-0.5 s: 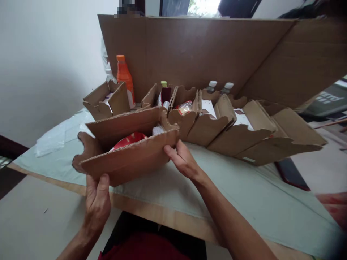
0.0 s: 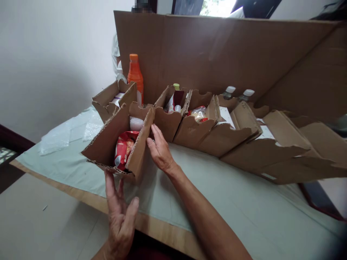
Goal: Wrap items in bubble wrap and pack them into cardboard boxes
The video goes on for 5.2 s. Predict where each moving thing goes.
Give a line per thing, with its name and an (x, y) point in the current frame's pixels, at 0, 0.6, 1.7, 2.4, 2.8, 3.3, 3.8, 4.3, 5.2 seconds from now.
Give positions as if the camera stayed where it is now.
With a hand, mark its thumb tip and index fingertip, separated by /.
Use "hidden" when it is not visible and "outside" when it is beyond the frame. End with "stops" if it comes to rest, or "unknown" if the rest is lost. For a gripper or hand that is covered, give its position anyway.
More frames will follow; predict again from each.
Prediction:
cardboard box with red snack bag: (123, 143) (141, 113) stops
cardboard box with white and purple packs: (114, 99) (114, 99) (113, 134) (137, 152) (210, 147) (206, 150) stops
long flat bubble wrap sheet: (93, 131) (93, 131) (93, 131) (93, 131) (93, 131) (95, 127) (129, 165) (177, 199) (185, 193)
left hand: (134, 194)/(109, 173) (145, 146)/(138, 130) (127, 144)/(127, 149) (110, 149)/(115, 138) (170, 147)/(166, 133) (92, 123)/(86, 120) (128, 164)/(127, 165) outside (178, 196)/(179, 177)
right hand: (147, 136)/(148, 123) (155, 148)/(151, 147) (153, 150)/(149, 150) (159, 189)/(167, 160) (208, 170)/(211, 165) (206, 180)/(209, 176) (211, 193)/(212, 182) (221, 213)/(218, 199) (183, 196)/(179, 178)

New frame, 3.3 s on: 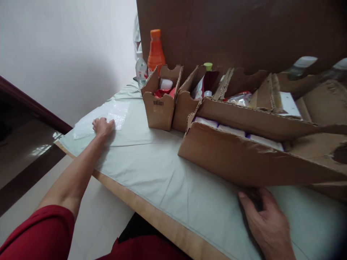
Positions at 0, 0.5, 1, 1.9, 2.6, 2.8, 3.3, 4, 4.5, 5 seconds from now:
long flat bubble wrap sheet: (115, 118) (145, 160) (198, 208) (209, 202) (203, 202) (206, 202) (204, 200) (208, 218) (204, 202) (203, 202)
left hand: (112, 113)/(108, 110) (144, 158)/(143, 159) outside (199, 203)/(203, 182) (203, 229)/(206, 194) (185, 213)/(193, 191) (223, 242)/(227, 216) (176, 190)/(171, 182) (185, 200)/(190, 180) (173, 190)/(175, 171)
right hand: (240, 190)/(245, 185) (250, 211)/(251, 196) (264, 241)/(258, 219) (205, 204)/(203, 181) (209, 227)/(216, 199) (223, 236)/(227, 208) (242, 230)/(235, 228) (233, 233)/(227, 225) (202, 206)/(199, 186) (262, 245)/(261, 224)

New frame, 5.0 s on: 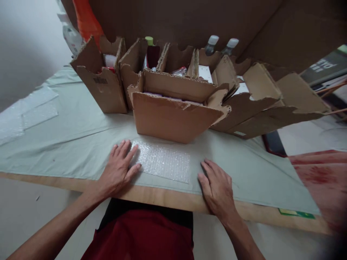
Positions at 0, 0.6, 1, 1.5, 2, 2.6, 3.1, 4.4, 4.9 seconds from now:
cardboard box with white and purple packs: (176, 108) (176, 108) (176, 108) (176, 108) (176, 108) (176, 108) (175, 111) (180, 141) (171, 134)
long flat bubble wrap sheet: (162, 161) (164, 163) (187, 121) (178, 110) (173, 103) (58, 62) stops
left hand: (138, 162)/(137, 146) (137, 155)/(136, 144) (123, 133)/(139, 128) unknown
right hand: (199, 172)/(199, 161) (188, 165)/(191, 154) (222, 157)/(215, 145) unknown

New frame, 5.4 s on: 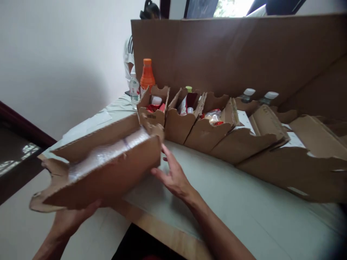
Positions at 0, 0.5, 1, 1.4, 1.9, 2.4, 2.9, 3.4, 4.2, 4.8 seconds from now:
cardboard box with white and purple packs: (103, 165) (119, 113) (128, 108) (128, 108) (128, 108) (128, 108) (124, 109) (120, 110) stops
left hand: (93, 188)/(82, 180) (126, 131)/(99, 117) (142, 142)/(139, 136) (160, 143)/(164, 140) (161, 145)/(164, 140) (134, 131)/(127, 125) unknown
right hand: (154, 169)/(160, 146) (154, 169)/(152, 161) (155, 168)/(151, 165) (155, 168)/(151, 164) (154, 169)/(151, 165) (155, 168)/(151, 165) (155, 167)/(151, 165) (146, 193)/(146, 182) outside unknown

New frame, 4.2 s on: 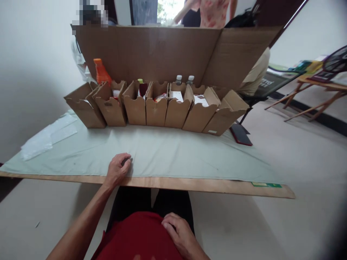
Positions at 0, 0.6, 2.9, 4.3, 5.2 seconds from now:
folded bubble wrap piece: hidden hidden (228, 111) (155, 145) (145, 149)
folded bubble wrap piece: hidden hidden (207, 113) (209, 101) (141, 142)
left hand: (128, 160)/(131, 157) (127, 160)/(130, 158) (164, 141)/(166, 140) (150, 143)/(149, 141) (149, 151)/(150, 143)
right hand: (163, 221)/(159, 228) outside (237, 105)/(238, 108) (216, 91)/(216, 95) (181, 102)/(177, 104)

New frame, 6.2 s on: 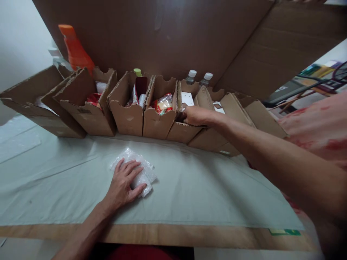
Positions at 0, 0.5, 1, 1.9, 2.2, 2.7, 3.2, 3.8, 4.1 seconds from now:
rolled bubble wrap: (101, 87) (101, 87) (101, 87) (101, 87) (101, 87) (101, 87) (101, 87) (91, 73) (82, 61)
folded bubble wrap piece: (132, 165) (132, 171) (131, 165) (126, 163) (129, 164) (125, 162) (124, 159) (125, 157) (115, 155)
small rolled bubble wrap: (142, 100) (142, 100) (142, 100) (142, 100) (142, 100) (140, 90) (137, 156) (141, 159) (131, 156)
left hand: (143, 182)/(144, 170) (139, 181)/(130, 167) (138, 175)/(140, 164) (146, 187)/(149, 167) (150, 195)/(149, 168) (142, 177)/(142, 163) (140, 175)/(140, 159) (145, 175)/(142, 158) (137, 176)/(123, 157)

